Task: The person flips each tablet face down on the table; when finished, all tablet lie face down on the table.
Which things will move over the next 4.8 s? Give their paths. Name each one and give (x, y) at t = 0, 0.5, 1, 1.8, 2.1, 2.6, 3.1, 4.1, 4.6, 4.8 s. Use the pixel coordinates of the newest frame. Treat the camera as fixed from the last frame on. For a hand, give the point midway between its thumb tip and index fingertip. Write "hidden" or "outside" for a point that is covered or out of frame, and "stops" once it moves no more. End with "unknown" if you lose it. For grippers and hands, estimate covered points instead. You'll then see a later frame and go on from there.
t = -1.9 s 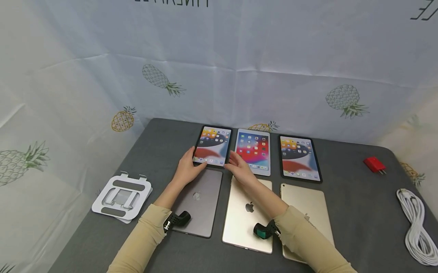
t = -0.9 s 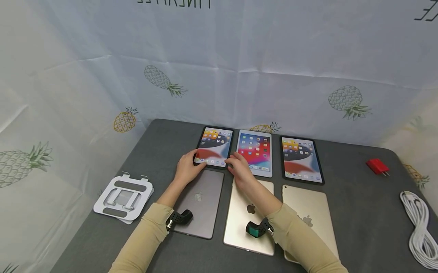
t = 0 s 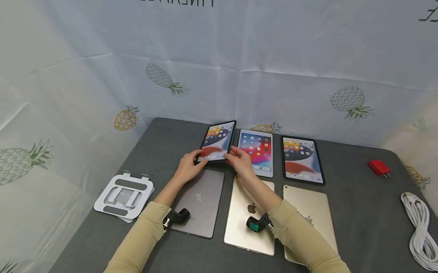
dark gray tablet with black bezel: (218, 141) (223, 136) (220, 133) (218, 132) (214, 132) (211, 137) (212, 142) (213, 145) stops
left hand: (204, 156) (213, 157) (212, 154) (217, 140) (211, 139) (200, 139) (191, 145) (192, 155) stops
right hand: (227, 151) (228, 143) (219, 139) (216, 145) (211, 151) (214, 157) (221, 159) (224, 157) stops

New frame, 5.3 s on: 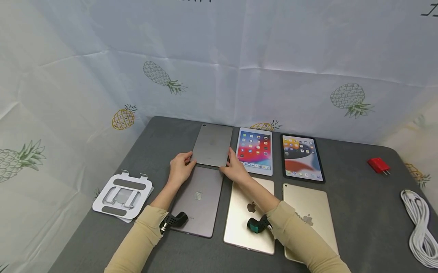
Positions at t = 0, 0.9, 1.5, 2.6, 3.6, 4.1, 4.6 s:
gold tablet with white bezel: (255, 150) (255, 150) (255, 151) (259, 148) (253, 144) (245, 139) (242, 140)
left hand: (192, 157) (228, 163) (239, 163) (243, 166) (246, 159) (248, 140) (239, 140)
right hand: (225, 158) (266, 158) (276, 166) (276, 157) (256, 148) (244, 154) (243, 160)

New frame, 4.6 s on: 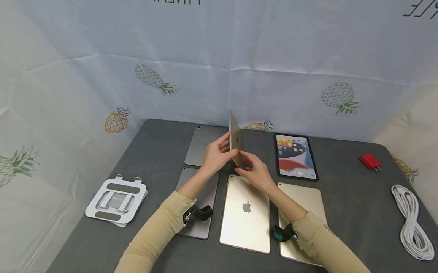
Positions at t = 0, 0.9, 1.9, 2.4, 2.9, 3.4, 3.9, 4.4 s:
gold tablet with white bezel: (235, 140) (241, 147) (248, 153) stops
left hand: (233, 140) (228, 148) (234, 165) (234, 165) (234, 166) (234, 167) (244, 164) (268, 167)
right hand: (238, 161) (252, 167) (262, 172) (265, 168) (264, 166) (264, 167) (275, 164) (304, 164)

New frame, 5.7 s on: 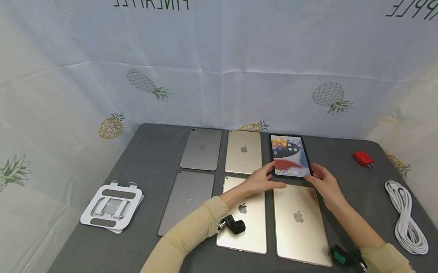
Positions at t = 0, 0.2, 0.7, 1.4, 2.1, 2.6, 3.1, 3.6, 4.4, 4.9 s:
dark gray tablet with black bezel: (290, 155) (290, 155) (291, 153) (285, 144) (274, 141) (272, 140) (266, 142) (273, 148) (286, 155) (287, 156)
left hand: (282, 174) (281, 174) (281, 174) (281, 174) (278, 139) (278, 141) (268, 142) (265, 150) (275, 160) (276, 169)
right hand: (312, 170) (314, 168) (318, 164) (305, 150) (280, 154) (276, 161) (271, 163) (284, 167) (300, 173) (304, 172)

